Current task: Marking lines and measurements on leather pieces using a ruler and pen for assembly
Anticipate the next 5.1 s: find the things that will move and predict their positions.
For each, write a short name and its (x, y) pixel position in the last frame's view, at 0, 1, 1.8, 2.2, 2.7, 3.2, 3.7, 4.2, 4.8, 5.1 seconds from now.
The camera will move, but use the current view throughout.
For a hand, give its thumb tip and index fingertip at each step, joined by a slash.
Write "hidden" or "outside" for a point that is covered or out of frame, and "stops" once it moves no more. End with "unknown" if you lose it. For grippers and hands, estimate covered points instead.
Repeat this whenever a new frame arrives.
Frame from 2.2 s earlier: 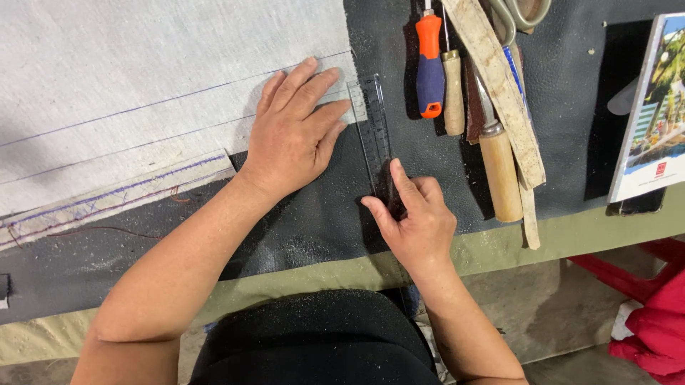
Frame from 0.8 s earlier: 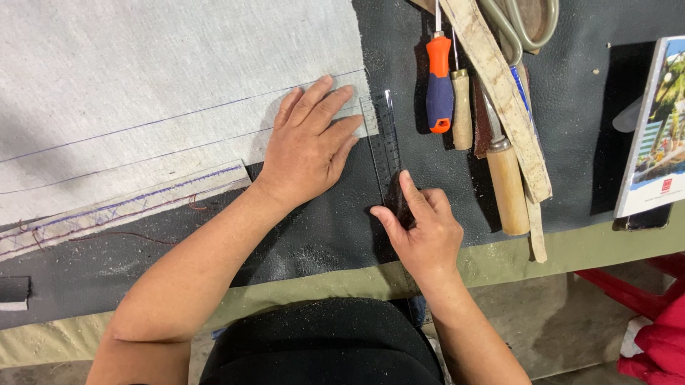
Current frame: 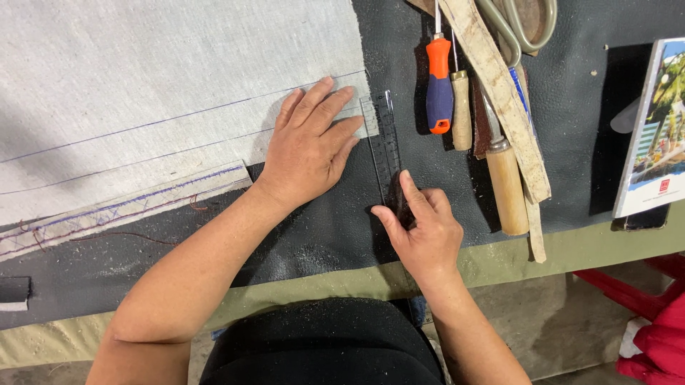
clear plastic ruler: (394, 196) (394, 200) (394, 201) (394, 202) (394, 202) (393, 202) (393, 203) (397, 206) (399, 216) (399, 216)
left hand: (356, 136)/(358, 121) (356, 136)/(358, 121) (355, 135)/(360, 121) (355, 136)/(360, 122) (356, 135)/(360, 124) (358, 141)/(362, 127) (381, 175)/(376, 145) (381, 191)/(389, 159) (377, 195)/(388, 160) (375, 195)/(388, 160)
right hand: (375, 207)/(404, 174) (379, 211)/(405, 180) (379, 210)/(404, 180) (379, 210)/(404, 180) (379, 210)/(404, 180) (379, 210)/(405, 179) (378, 211)/(403, 179) (379, 210)/(403, 178) (479, 166)/(502, 139) (514, 131)/(527, 109)

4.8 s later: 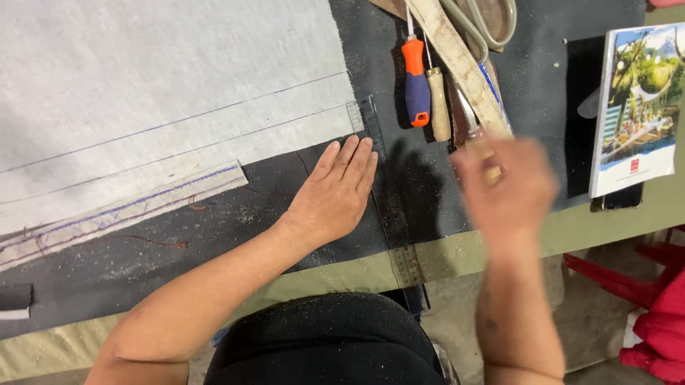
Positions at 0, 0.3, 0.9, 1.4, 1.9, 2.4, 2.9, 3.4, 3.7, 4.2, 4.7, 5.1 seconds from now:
blue ballpoint pen: (489, 83) (489, 83) (489, 83) (489, 83) (489, 83) (505, 47) outside outside (408, 73) (396, 77) (390, 80) (387, 83)
wide stained beige strip: (471, 81) (470, 78) (469, 80) (453, 88) (427, 47) stops
right hand: (460, 153)/(478, 126) (491, 122)/(500, 101) (482, 106)/(488, 101) (478, 114)/(486, 103) (513, 85)/(507, 92) (523, 67)/(525, 73) (441, 69)/outside (445, 65)/(450, 74) (373, 100)/(390, 101) (362, 95)/(387, 105) (354, 96)/(384, 105) (350, 99)/(380, 108)

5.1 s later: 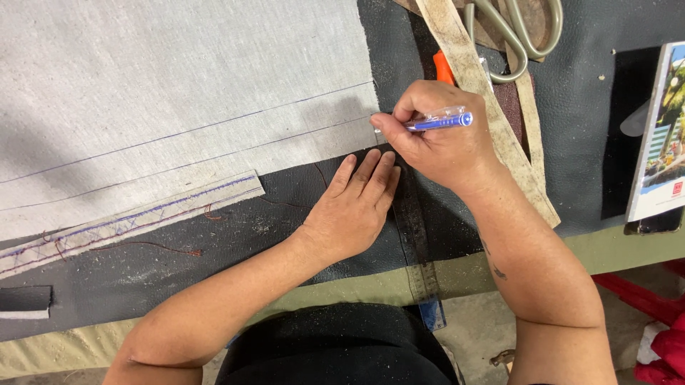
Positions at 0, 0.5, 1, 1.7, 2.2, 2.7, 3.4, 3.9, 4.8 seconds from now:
clear plastic ruler: (408, 220) (408, 221) (407, 221) (406, 216) (416, 204) (410, 221) (407, 212) stops
blue ballpoint pen: (426, 125) (414, 137) (529, 148) (428, 207) (439, 196) (427, 200) (422, 193) stops
left hand: (384, 202)/(399, 170) (383, 202)/(398, 166) (386, 199)/(398, 168) (380, 200)/(396, 172) (385, 201)/(393, 168) (383, 191)/(379, 155) (382, 190)/(375, 147) stops
right hand: (374, 114)/(406, 126) (367, 118)/(403, 133) (474, 127)/(465, 108) (382, 218)/(412, 191) (413, 194)/(420, 172) (408, 200)/(410, 180) (404, 189)/(408, 166) stops

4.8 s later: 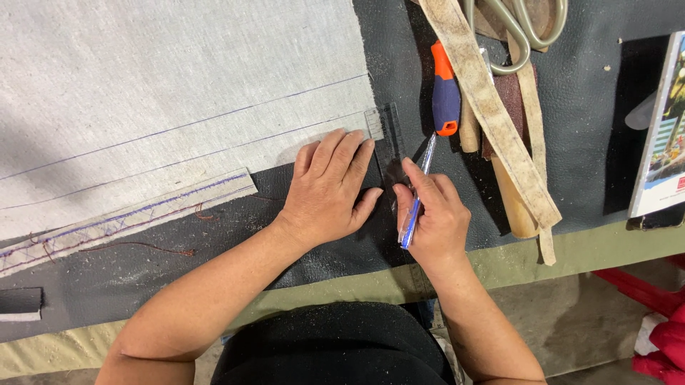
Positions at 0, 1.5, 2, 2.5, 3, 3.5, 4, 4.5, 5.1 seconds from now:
clear plastic ruler: (402, 211) (402, 212) (404, 222) (403, 223) (401, 225) (401, 226) (401, 228) stops
blue ballpoint pen: (418, 192) (419, 193) (423, 203) (423, 205) (421, 206) (420, 207) stops
right hand: (400, 185)/(404, 163) (401, 185)/(405, 163) (404, 196)/(408, 175) (404, 197)/(407, 176) (403, 198)/(407, 177) (402, 198)/(406, 177) (401, 199)/(405, 178) stops

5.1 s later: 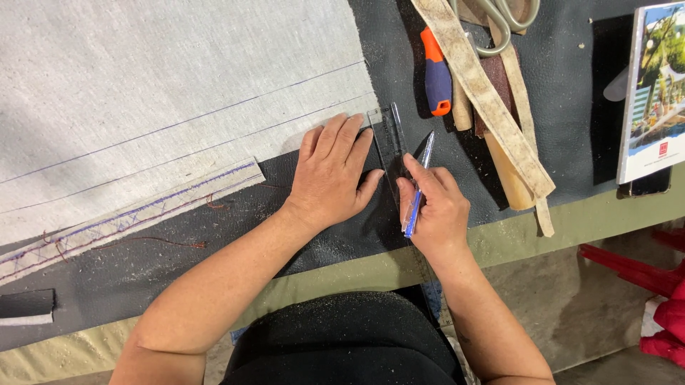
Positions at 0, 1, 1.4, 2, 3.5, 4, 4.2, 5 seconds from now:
clear plastic ruler: (406, 207) (401, 177) (402, 177) (402, 176) (434, 173) (471, 259) stops
blue ballpoint pen: (420, 186) (419, 169) (419, 170) (419, 169) (450, 178) (531, 148) (423, 124) (396, 113)
large white sheet with ruled lines: (183, 84) (183, 84) (183, 84) (183, 84) (183, 84) (183, 84) (183, 84) (143, 59)
left hand: (379, 171)/(369, 132) (378, 170)/(368, 129) (379, 169)/(368, 128) (379, 170)/(368, 128) (377, 170)/(369, 125) (301, 196)/(274, 157) (247, 219)/(215, 201) outside
right hand: (403, 179)/(404, 159) (400, 163)/(403, 140) (400, 164)/(404, 140) (400, 163)/(403, 141) (432, 170)/(443, 143) (512, 135)/(523, 100) (395, 143)/(406, 100) (360, 127)/(375, 96)

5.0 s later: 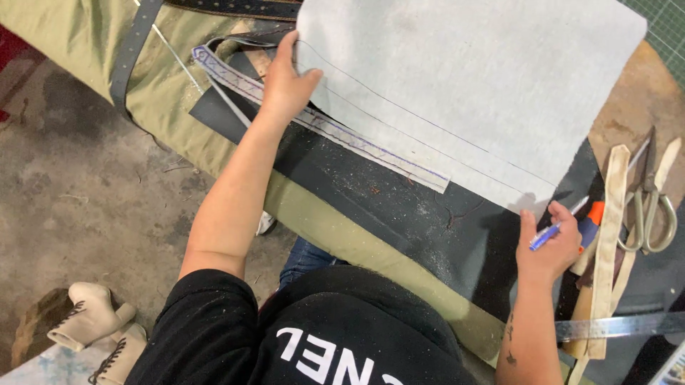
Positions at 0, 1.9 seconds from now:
blue ballpoint pen: (558, 225) (514, 100)
large white sheet with ruled lines: (460, 86) (494, 26)
left hand: (320, 73)/(296, 34) outside
right hand: (525, 213)/(553, 206) (469, 131)/(511, 81)

